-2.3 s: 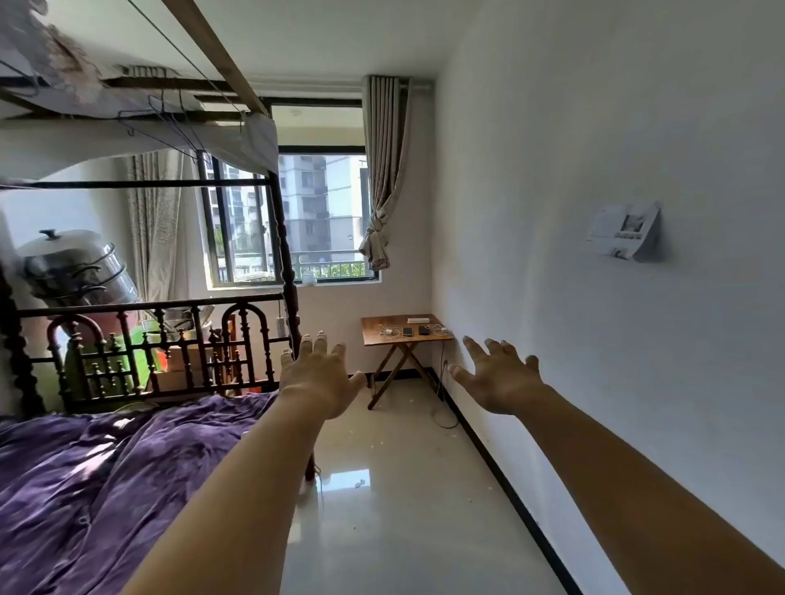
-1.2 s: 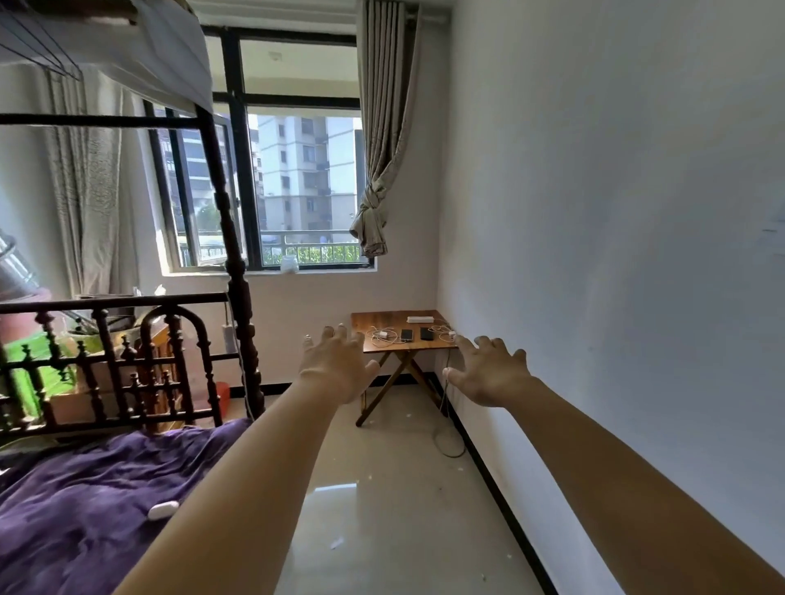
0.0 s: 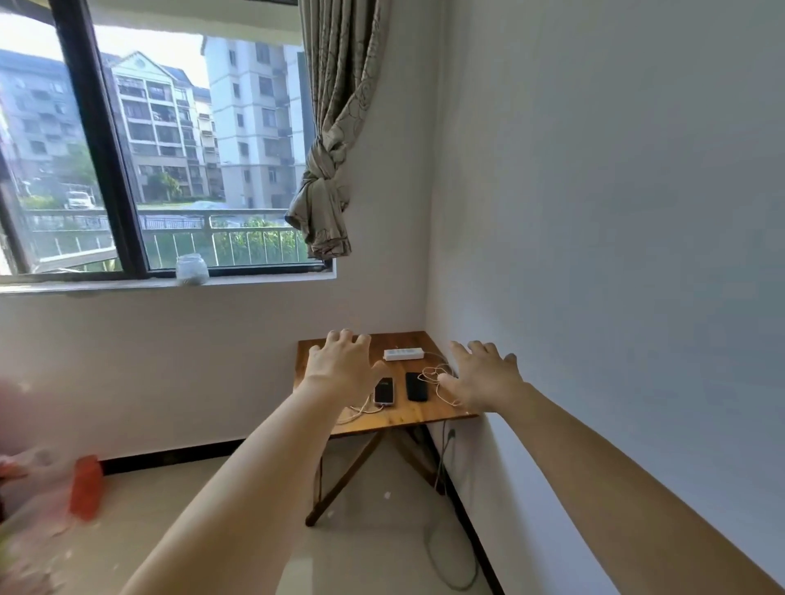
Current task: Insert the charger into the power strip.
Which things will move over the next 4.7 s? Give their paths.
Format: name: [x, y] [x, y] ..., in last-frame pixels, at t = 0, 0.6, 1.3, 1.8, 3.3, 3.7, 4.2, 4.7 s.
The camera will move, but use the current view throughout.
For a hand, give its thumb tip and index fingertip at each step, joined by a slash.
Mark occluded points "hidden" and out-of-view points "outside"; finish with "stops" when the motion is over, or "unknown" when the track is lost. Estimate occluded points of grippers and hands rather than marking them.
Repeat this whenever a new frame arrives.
white charger plug: [457, 388] [457, 388] [457, 388] [457, 388] [414, 344] stops
white charging cable: [435, 378] [435, 378] [435, 378] [435, 378] [429, 364] [431, 361] [427, 365] [427, 368]
left hand: [384, 359]/[368, 334] [374, 306]/[368, 297] [413, 327]/[410, 324] [409, 362]/[408, 360] [400, 359]/[402, 348] stops
right hand: [441, 371]/[451, 337] [412, 312]/[421, 298] [434, 334]/[441, 330] [441, 372]/[449, 372] [412, 340]/[415, 341] [409, 341]/[414, 341] [404, 345]/[411, 344] [407, 342]/[410, 348]

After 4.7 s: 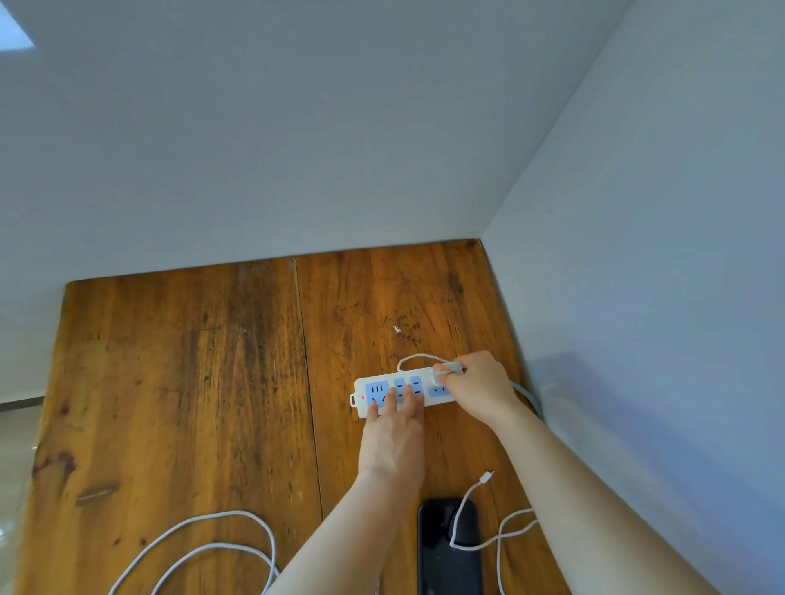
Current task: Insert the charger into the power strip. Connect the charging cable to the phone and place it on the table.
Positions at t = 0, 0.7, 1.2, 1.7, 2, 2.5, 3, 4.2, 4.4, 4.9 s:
black phone: [449, 551] [449, 551] [449, 551] [449, 551] [449, 551] [435, 536] [445, 556] outside outside outside
white charging cable: [500, 528] [500, 530] [494, 537] [545, 513] [544, 501] [553, 533] [566, 559] outside outside outside
left hand: [409, 435]/[418, 382] [408, 438]/[418, 384] [408, 447]/[421, 388] [423, 553]/[417, 492] [423, 571]/[403, 508] outside/[407, 566] outside outside outside outside
right hand: [435, 363]/[442, 374] [435, 366]/[451, 365] [436, 369]/[454, 360] [466, 493]/[475, 516] [485, 500]/[481, 516] outside outside outside outside outside

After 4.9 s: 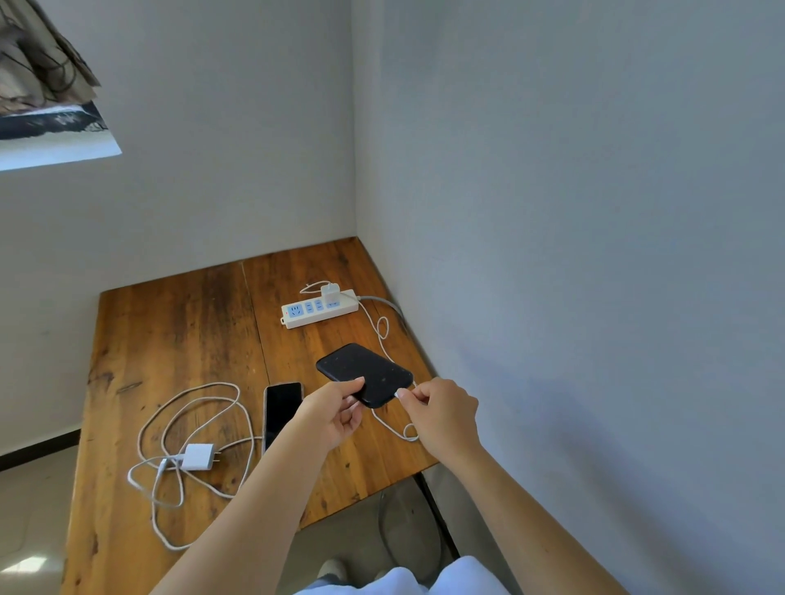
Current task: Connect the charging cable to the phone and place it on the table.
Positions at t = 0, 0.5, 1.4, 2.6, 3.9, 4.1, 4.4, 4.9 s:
black phone: [364, 374] [373, 371] [372, 358] [375, 357] [372, 373] [358, 364] [341, 355] [351, 367]
white charging cable: [385, 343] [384, 331] [398, 418] [400, 413] [409, 360] [400, 357] [389, 358] [402, 362]
left hand: [368, 385]/[363, 390] [374, 382]/[369, 387] [365, 369]/[364, 369] [368, 366]/[365, 367] [367, 382]/[363, 385] [351, 370]/[346, 372] [331, 360]/[319, 359] [340, 372]/[325, 364]
right hand: [398, 385]/[403, 408] [404, 389]/[409, 414] [398, 390]/[400, 409] [401, 390]/[404, 407] [409, 406]/[407, 413] [392, 401]/[389, 403] [378, 405]/[375, 401] [394, 413]/[422, 399]

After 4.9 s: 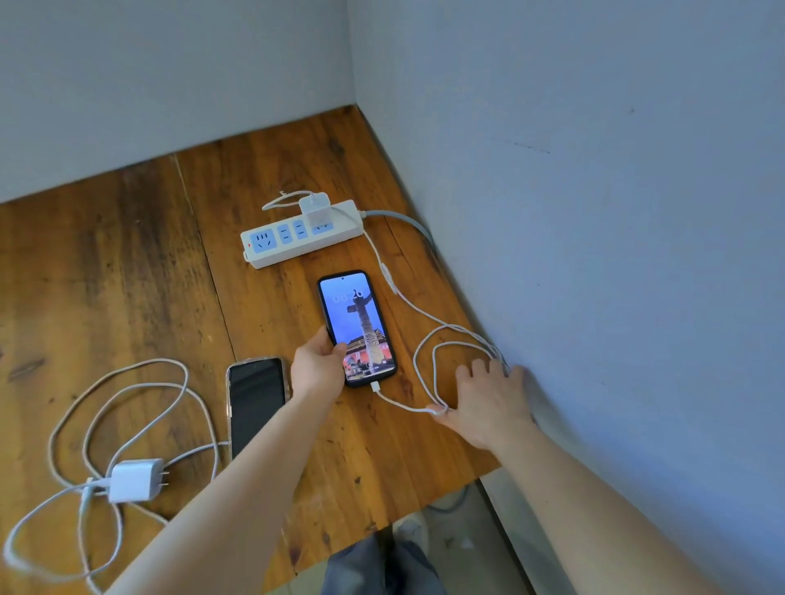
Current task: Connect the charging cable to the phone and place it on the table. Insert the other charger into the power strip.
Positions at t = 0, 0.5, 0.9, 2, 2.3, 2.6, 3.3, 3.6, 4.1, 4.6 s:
white charger plug: [135, 481] [135, 481] [135, 481] [171, 249] [221, 193] [256, 214] [252, 226] stops
white charging cable: [125, 442] [125, 442] [125, 442] [88, 437] [115, 398] [130, 392] [124, 398] [132, 402] [131, 406] [89, 436]
left hand: [340, 340]/[318, 324] [297, 374]/[278, 355] [84, 530]/[53, 501] [127, 336]/[89, 292] [222, 280]/[217, 242] [279, 279]/[262, 237] [278, 284]/[259, 241] [280, 290]/[263, 245] [277, 292]/[264, 246] [172, 347]/[161, 308]
right hand: [425, 404]/[463, 374] [412, 424]/[397, 380] [206, 490]/[204, 454] [152, 251]/[177, 243] [206, 174]/[231, 186] [241, 196]/[270, 210] [232, 225]/[257, 214] [233, 228]/[257, 216] [229, 228]/[257, 219] [157, 215]/[138, 209]

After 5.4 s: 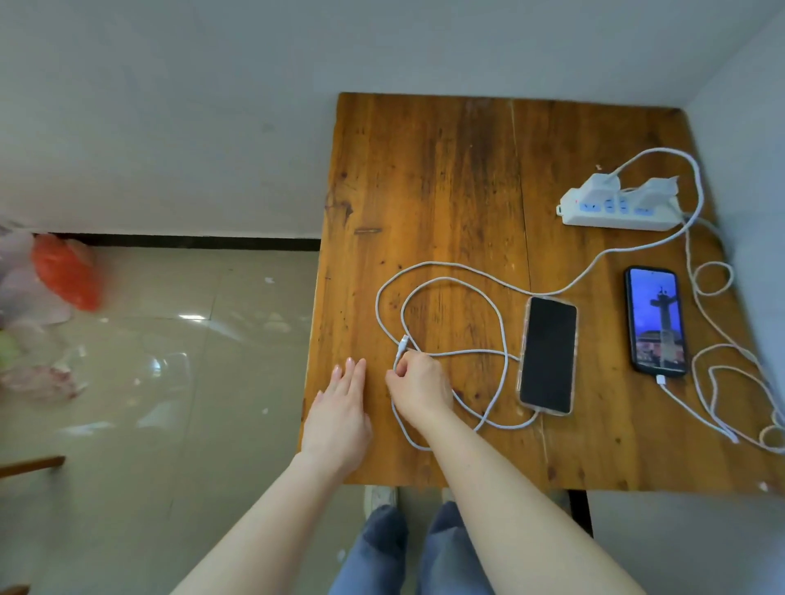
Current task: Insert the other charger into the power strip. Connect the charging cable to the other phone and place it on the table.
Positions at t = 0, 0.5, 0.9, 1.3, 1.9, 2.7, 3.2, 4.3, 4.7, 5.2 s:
phone in clear case: [548, 355] [548, 355] [548, 355] [563, 358] [625, 406] [605, 379] [616, 365] [611, 333] stops
white charging cable: [448, 331] [474, 332] [476, 331] [489, 342] [611, 414] [548, 424] [550, 417] [536, 389] stops
left hand: [356, 403]/[358, 352] [457, 404]/[445, 357] [565, 395]/[538, 334] [571, 379]/[560, 383] [679, 447]/[638, 442] [662, 424]/[604, 414] [661, 407]/[615, 401] [634, 377]/[610, 369] [633, 380]/[607, 366] [631, 380]/[615, 373]
right hand: [392, 366]/[397, 378] [554, 401]/[536, 408] [611, 437]/[594, 445] [652, 446]/[636, 463] outside/[757, 518] [756, 476]/[718, 462] [751, 459]/[722, 480] [702, 446]/[701, 468] [703, 452]/[698, 468] [707, 457]/[704, 473]

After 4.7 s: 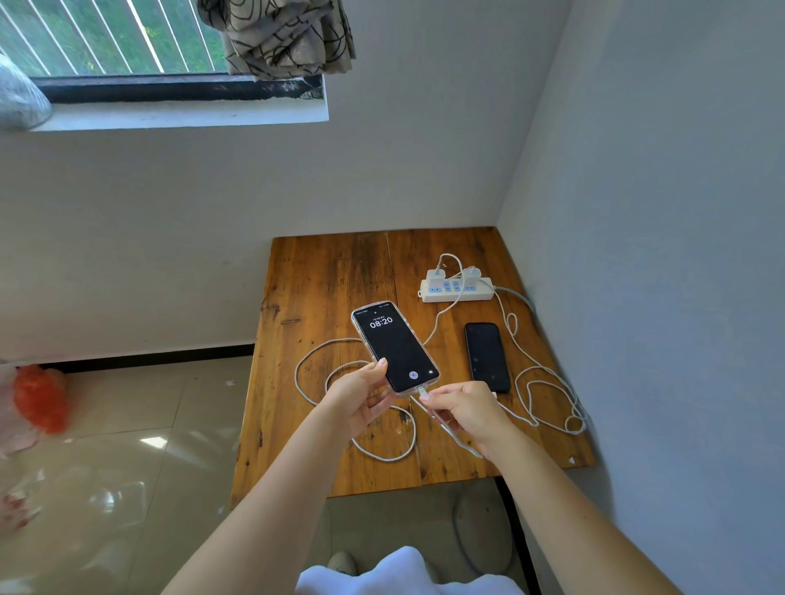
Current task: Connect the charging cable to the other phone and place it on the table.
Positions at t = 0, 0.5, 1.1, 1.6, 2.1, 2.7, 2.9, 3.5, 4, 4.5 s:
left hand: [389, 364]/[389, 364] [390, 365]/[391, 366] [392, 363]/[392, 363] [393, 363]/[394, 364] [392, 364]/[393, 364] [392, 367]/[392, 367] [393, 368]/[393, 367] [401, 371]/[401, 370] [387, 372]/[386, 374] [374, 368]/[383, 365]
right hand: [421, 392]/[417, 400] [420, 393]/[418, 400] [421, 390]/[420, 398] [421, 392]/[421, 398] [421, 396]/[421, 402] [421, 401]/[421, 406] [422, 402]/[423, 408] [431, 402]/[431, 402] [412, 403]/[412, 406] [398, 390]/[396, 400]

